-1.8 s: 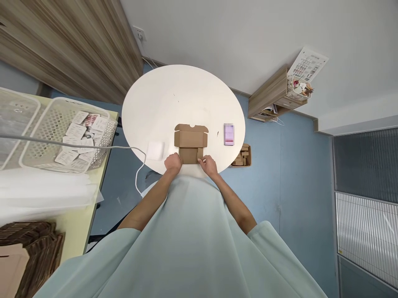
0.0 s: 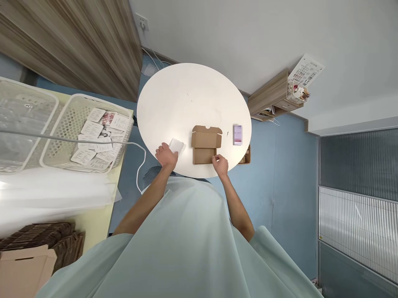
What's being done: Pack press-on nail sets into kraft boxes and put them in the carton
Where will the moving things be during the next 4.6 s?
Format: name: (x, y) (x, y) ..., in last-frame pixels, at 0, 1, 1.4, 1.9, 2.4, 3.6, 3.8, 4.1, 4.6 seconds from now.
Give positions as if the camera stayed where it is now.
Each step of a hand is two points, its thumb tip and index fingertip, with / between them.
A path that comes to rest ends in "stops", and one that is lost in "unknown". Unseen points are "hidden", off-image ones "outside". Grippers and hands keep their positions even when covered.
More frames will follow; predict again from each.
small kraft mailer box: (206, 146) (204, 143) (204, 143) (204, 143) (204, 143) (210, 138) (210, 140) (209, 145) (207, 148)
white foam-wrapped packet: (176, 147) (216, 158) (216, 157) (222, 155) (232, 152) (232, 152) (232, 152) (232, 152) hidden
left hand: (176, 152)/(169, 146) (203, 152)/(197, 148) (198, 157)/(200, 151) (200, 154)/(200, 149) (200, 138)/(189, 126) (206, 135)/(198, 124) (205, 137)/(200, 126) (201, 142)/(201, 135) (199, 159)/(199, 149)
right hand: (214, 157)/(212, 159) (211, 156)/(213, 156) (211, 156)/(207, 156) (212, 151)/(210, 150) (216, 137)/(221, 132) (221, 136)/(225, 127) (221, 138)/(223, 130) (222, 144)/(221, 137) (219, 160)/(215, 154)

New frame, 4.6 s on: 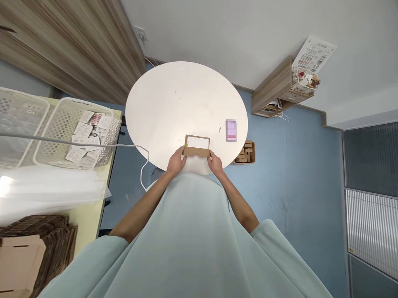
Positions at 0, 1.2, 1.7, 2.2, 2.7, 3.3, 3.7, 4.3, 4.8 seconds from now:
small kraft mailer box: (197, 146) (197, 148) (197, 148) (206, 149) (205, 150) (205, 150) (204, 152) (205, 162) (222, 175)
left hand: (186, 156)/(187, 147) (183, 158)/(184, 151) (187, 156)/(184, 149) (194, 146)/(192, 147) (193, 149)/(193, 148) (194, 149)/(192, 148) (194, 152)/(192, 150) (197, 168)/(195, 164) (213, 180)/(211, 176)
right hand: (209, 157)/(206, 151) (208, 159)/(206, 157) (207, 157)/(207, 153) (221, 147)/(217, 154) (218, 152)/(216, 155) (217, 152)/(216, 152) (216, 154)/(215, 153) (215, 167)/(214, 164) (233, 184)/(234, 178)

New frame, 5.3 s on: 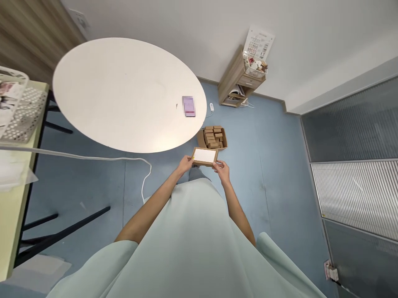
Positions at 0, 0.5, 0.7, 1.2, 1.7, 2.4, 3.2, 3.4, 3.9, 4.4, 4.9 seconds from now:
small kraft mailer box: (205, 156) (225, 155) (231, 146) (236, 141) (230, 138) (217, 138) (218, 137) (218, 137) (218, 137) hidden hidden
left hand: (195, 160)/(193, 159) (219, 154)/(218, 151) (226, 148)/(226, 140) (232, 143)/(232, 139) (227, 140)/(226, 137) (216, 142)/(215, 139) (223, 137)/(224, 137) (228, 133)/(229, 134) (233, 131)/(231, 133) (196, 135)/(196, 135) (132, 145)/(135, 142)
right hand: (213, 162)/(216, 161) (229, 157)/(232, 153) (235, 149)/(236, 144) (242, 143)/(238, 139) (235, 140)/(231, 137) (221, 139)/(218, 138) (232, 133)/(229, 134) (235, 133)/(233, 133) (235, 131)/(234, 131) (210, 133)/(209, 134) (160, 131)/(160, 132)

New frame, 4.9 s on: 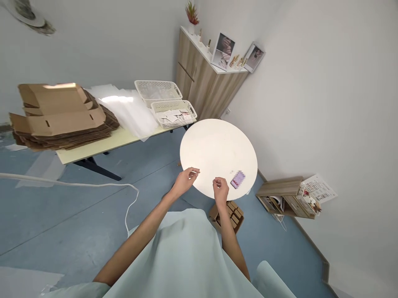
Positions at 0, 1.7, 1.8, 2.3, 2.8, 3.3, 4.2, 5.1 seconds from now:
press-on nail card: hidden hidden hidden (181, 112) (202, 125) (211, 141) (212, 143) (208, 141)
left hand: (198, 174)/(199, 173) (183, 118)/(182, 122) (184, 118)/(183, 122) (181, 113)/(182, 117) (197, 121)/(195, 126) (211, 134)/(207, 138) (215, 137)/(214, 139) (211, 138)/(212, 138)
right hand: (215, 180)/(213, 180) (194, 125)/(194, 128) (193, 128)/(193, 130) (194, 131)/(193, 133) (200, 132)/(204, 132) (206, 145)/(211, 147) (215, 147)/(211, 152) (204, 143)/(206, 148)

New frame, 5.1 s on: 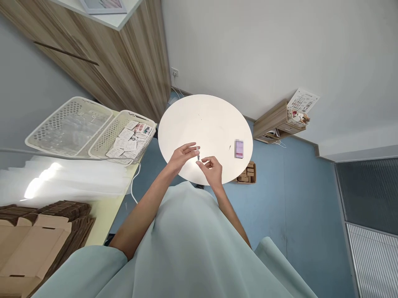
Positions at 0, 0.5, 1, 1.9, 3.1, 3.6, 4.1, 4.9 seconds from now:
press-on nail card: (198, 154) (200, 154) (197, 155) (201, 154) (204, 156) (204, 158) (200, 158) (181, 161)
left hand: (201, 152)/(198, 144) (195, 148)/(193, 144) (192, 150)/(200, 146) (196, 148)/(192, 142) (202, 152)/(198, 158) (203, 155)/(198, 161) (198, 155)/(199, 160) (168, 161)/(166, 162)
right hand: (198, 161)/(202, 162) (206, 156)/(207, 160) (200, 161)/(199, 163) (205, 157)/(206, 161) (208, 160)/(208, 158) (200, 165)/(200, 147) (199, 163)/(208, 142) (178, 166)/(178, 149)

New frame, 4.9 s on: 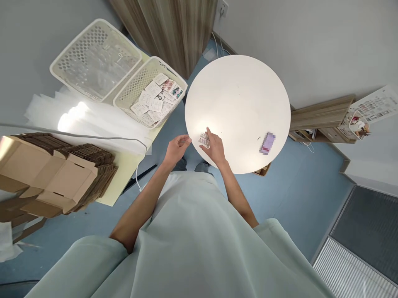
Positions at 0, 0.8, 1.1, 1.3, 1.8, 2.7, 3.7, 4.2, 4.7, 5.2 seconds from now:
clear plastic case lid: hidden hidden hidden hidden (116, 87) (127, 77) (232, 155) (232, 154) (225, 156) (195, 143)
clear plastic case base: hidden hidden hidden hidden (116, 87) (127, 77) (235, 156) (243, 154) (238, 149) (214, 140)
left hand: (193, 139)/(190, 137) (143, 108)/(143, 105) (120, 90)/(112, 83) (123, 93)/(122, 89) (125, 87)/(127, 86) (143, 85)/(122, 58) (236, 165)/(238, 148) (236, 153)/(237, 143) (228, 156)/(232, 139) (195, 144)/(194, 135)
right hand: (200, 144)/(206, 126) (184, 129)/(191, 115) (171, 121)/(179, 106) (167, 121)/(176, 106) (167, 122)/(176, 106) (171, 126)/(181, 108) (228, 167)/(232, 144) (248, 158)/(241, 152) (244, 149)/(240, 151) (216, 135)/(218, 134)

